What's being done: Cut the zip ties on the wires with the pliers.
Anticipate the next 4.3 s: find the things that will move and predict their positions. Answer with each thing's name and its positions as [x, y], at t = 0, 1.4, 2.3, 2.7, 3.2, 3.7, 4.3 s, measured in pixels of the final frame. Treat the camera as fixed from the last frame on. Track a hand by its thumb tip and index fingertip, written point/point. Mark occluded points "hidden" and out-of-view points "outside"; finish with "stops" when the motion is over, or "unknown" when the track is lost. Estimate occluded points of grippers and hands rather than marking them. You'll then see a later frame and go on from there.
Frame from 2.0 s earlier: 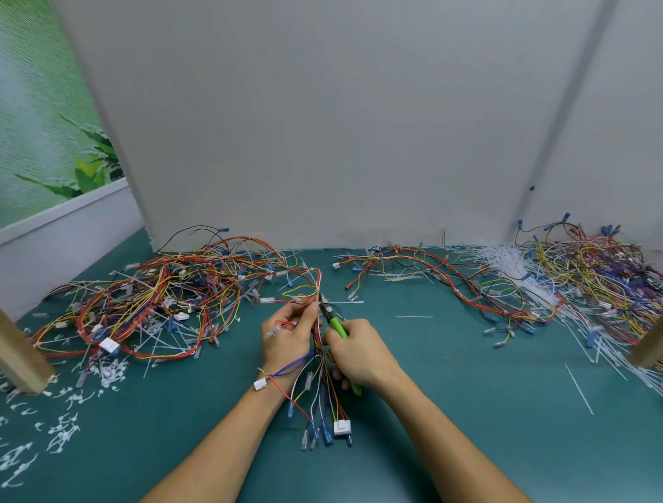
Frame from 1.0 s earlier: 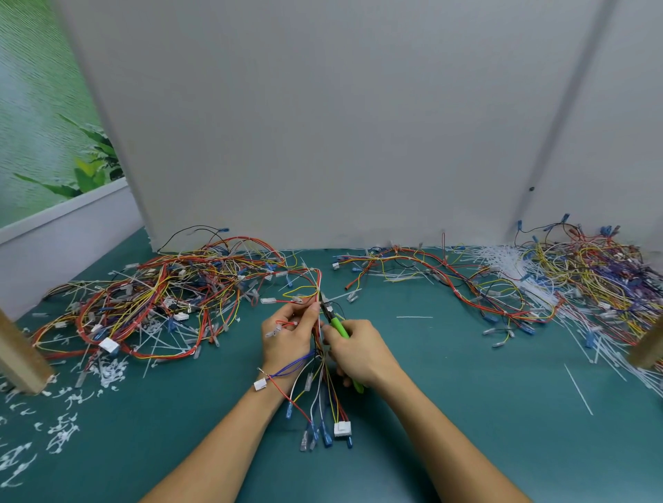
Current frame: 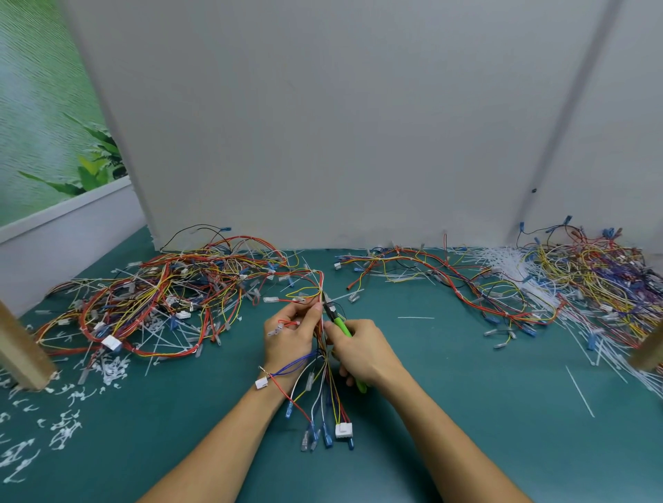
green-handled cutting pliers: [341, 328] [340, 328] [338, 329] [338, 329] [336, 329] [335, 326] [351, 338]
right hand: [327, 321]/[334, 347] [330, 327]/[338, 349] [325, 325]/[334, 349] [323, 324]/[333, 350] [319, 326]/[331, 348] [331, 316]/[337, 354] [346, 308]/[339, 338]

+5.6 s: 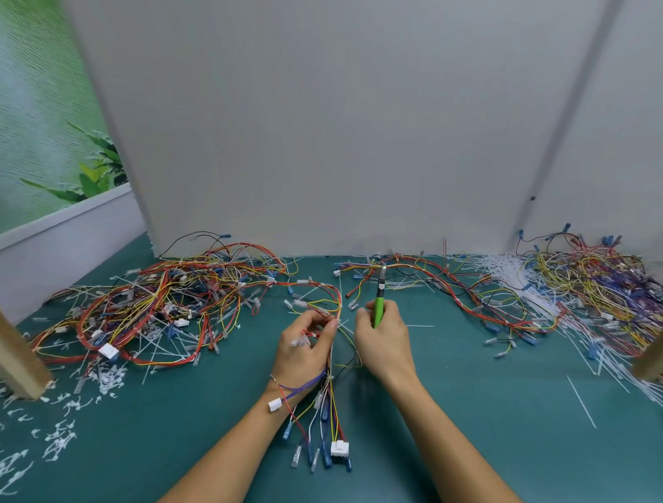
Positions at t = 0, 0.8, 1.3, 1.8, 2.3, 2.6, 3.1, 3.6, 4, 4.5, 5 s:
green-handled cutting pliers: [379, 308] [364, 309] [361, 314] [359, 316] [377, 313] [374, 316] [353, 338] [348, 337] stops
multicolored wire harness with white connectors: [331, 336] [332, 338] [323, 342] [315, 347] [327, 341] [319, 333] [308, 326] [309, 328] [309, 327] [310, 328] [315, 329]
left hand: [335, 321]/[335, 321] [335, 316]/[344, 330] [331, 322]/[336, 336] [330, 326]/[339, 336] [335, 327]/[342, 326] [322, 320]/[329, 312] [308, 308]/[318, 308] [311, 308]/[320, 308] [309, 305]/[313, 308] [311, 309]/[315, 304] [314, 318]/[313, 308]
right hand: [361, 307]/[366, 309] [341, 315]/[344, 318] [338, 322]/[342, 323] [331, 324]/[333, 317] [350, 315]/[351, 312] [369, 321]/[370, 324] [357, 350]/[347, 337] [346, 347]/[338, 328] [342, 344]/[338, 335] [346, 343]/[341, 337] [337, 346]/[337, 354]

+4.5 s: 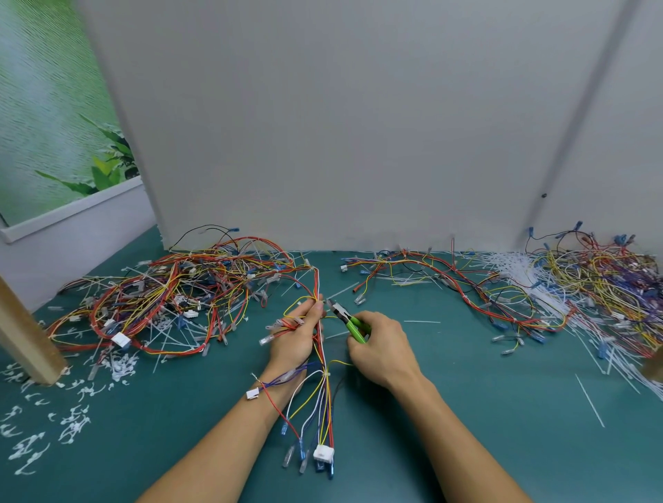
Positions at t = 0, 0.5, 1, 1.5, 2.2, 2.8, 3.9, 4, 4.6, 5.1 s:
green-handled cutting pliers: [355, 330] [352, 330] [345, 334] [349, 330] [354, 330] [355, 329] [373, 317] [388, 308] [406, 301] [383, 308]
multicolored wire harness with white connectors: [317, 322] [322, 323] [325, 323] [330, 325] [333, 325] [333, 325] [329, 324] [330, 325] [331, 328] [352, 332]
left hand: [318, 303]/[323, 298] [321, 312]/[320, 302] [322, 310]/[330, 314] [332, 310]/[334, 302] [334, 310]/[336, 304] [334, 312]/[333, 301] [333, 309]/[329, 297] [331, 309]/[327, 297] [334, 313]/[330, 302] [356, 330]/[361, 308]
right hand: [352, 337]/[348, 331] [344, 339]/[343, 348] [338, 342]/[339, 352] [336, 337]/[338, 347] [340, 329]/[344, 349] [340, 321]/[342, 346] [359, 313]/[352, 325] [372, 305]/[365, 311] [392, 295]/[384, 297] [356, 306]/[358, 304]

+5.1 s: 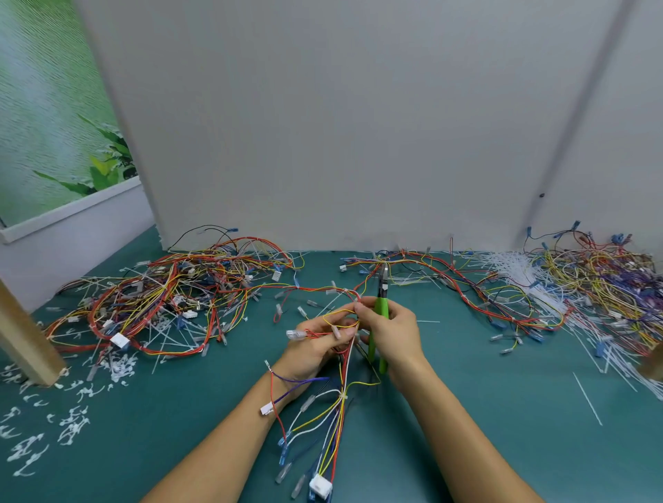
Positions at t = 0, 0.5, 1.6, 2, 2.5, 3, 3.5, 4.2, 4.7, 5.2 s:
green-handled cutting pliers: [382, 308] [391, 305] [376, 307] [363, 318] [370, 313] [356, 321] [352, 324] [364, 317] [374, 311] [384, 307]
multicolored wire harness with white connectors: [351, 332] [360, 323] [356, 331] [351, 336] [342, 334] [342, 351] [344, 352] [352, 350] [346, 348] [348, 346]
left hand: [355, 329]/[360, 308] [335, 310]/[349, 311] [334, 312]/[345, 301] [308, 299]/[318, 284] [312, 300]/[316, 302] [324, 342]/[336, 328] [349, 332]/[354, 326] [348, 334]/[345, 321] [345, 317]/[347, 321] [343, 322]/[344, 316]
right hand: [355, 305]/[357, 303] [362, 300]/[363, 293] [345, 314]/[336, 295] [342, 326]/[336, 319] [352, 306]/[353, 313] [328, 330]/[334, 315] [332, 325]/[331, 321] [340, 315]/[342, 309] [346, 319]/[350, 311] [358, 310]/[362, 306]

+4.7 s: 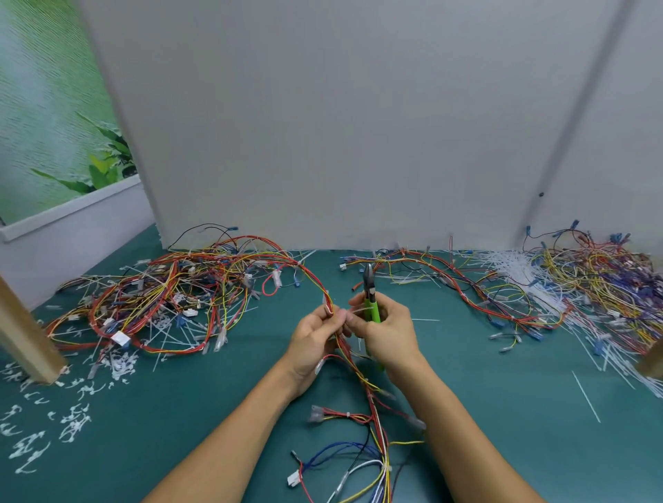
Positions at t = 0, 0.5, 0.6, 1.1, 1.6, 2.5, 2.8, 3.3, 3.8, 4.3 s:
green-handled cutting pliers: [374, 309] [384, 306] [388, 306] [363, 313] [354, 324] [340, 326] [337, 325] [339, 324] [342, 324] [347, 325]
multicolored wire harness with white connectors: [346, 346] [349, 344] [347, 342] [339, 339] [332, 338] [330, 338] [330, 338] [329, 339] [330, 342] [335, 343]
left hand: [345, 315]/[347, 319] [343, 320]/[344, 315] [338, 317]/[340, 312] [323, 307]/[326, 305] [313, 305]/[314, 305] [316, 306]/[317, 302] [317, 306]/[316, 303] [321, 306]/[320, 300] [323, 306]/[325, 300] [328, 308]/[329, 301]
right hand: [346, 317]/[350, 310] [359, 308]/[362, 305] [368, 302]/[367, 306] [353, 331]/[366, 299] [348, 341]/[350, 316] [333, 330]/[333, 321] [329, 330]/[331, 341] [330, 325]/[334, 344] [333, 321]/[343, 345] [339, 322]/[344, 348]

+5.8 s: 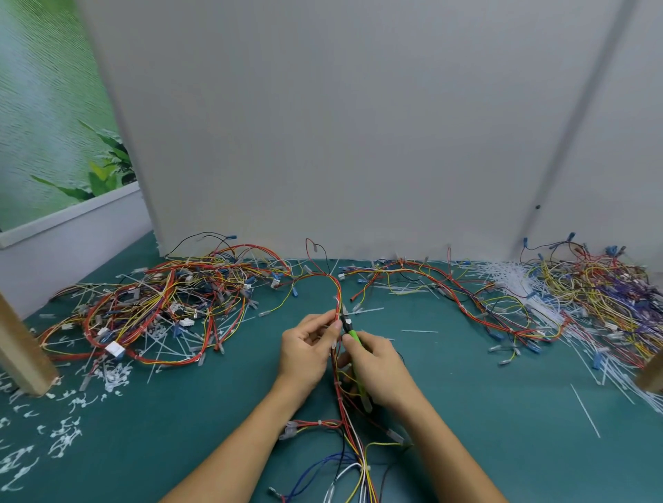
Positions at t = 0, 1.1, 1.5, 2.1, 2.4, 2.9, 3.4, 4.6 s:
green-handled cutting pliers: [355, 341] [350, 340] [349, 341] [349, 343] [351, 341] [352, 342] [351, 341] [381, 334]
multicolored wire harness with white connectors: [335, 359] [336, 359] [335, 358] [336, 360] [337, 360] [339, 361] [337, 361] [349, 375]
left hand: [338, 326]/[338, 310] [331, 323]/[331, 317] [330, 320]/[331, 319] [331, 320]/[333, 321] [331, 319]/[334, 322] [333, 321]/[334, 323] [328, 318]/[329, 320] [347, 338]/[354, 320]
right hand: [346, 335]/[342, 358] [341, 334]/[337, 341] [341, 334]/[339, 356] [338, 334]/[335, 350] [342, 334]/[340, 356] [341, 335]/[341, 352] [342, 336]/[340, 352] [369, 317]/[354, 313]

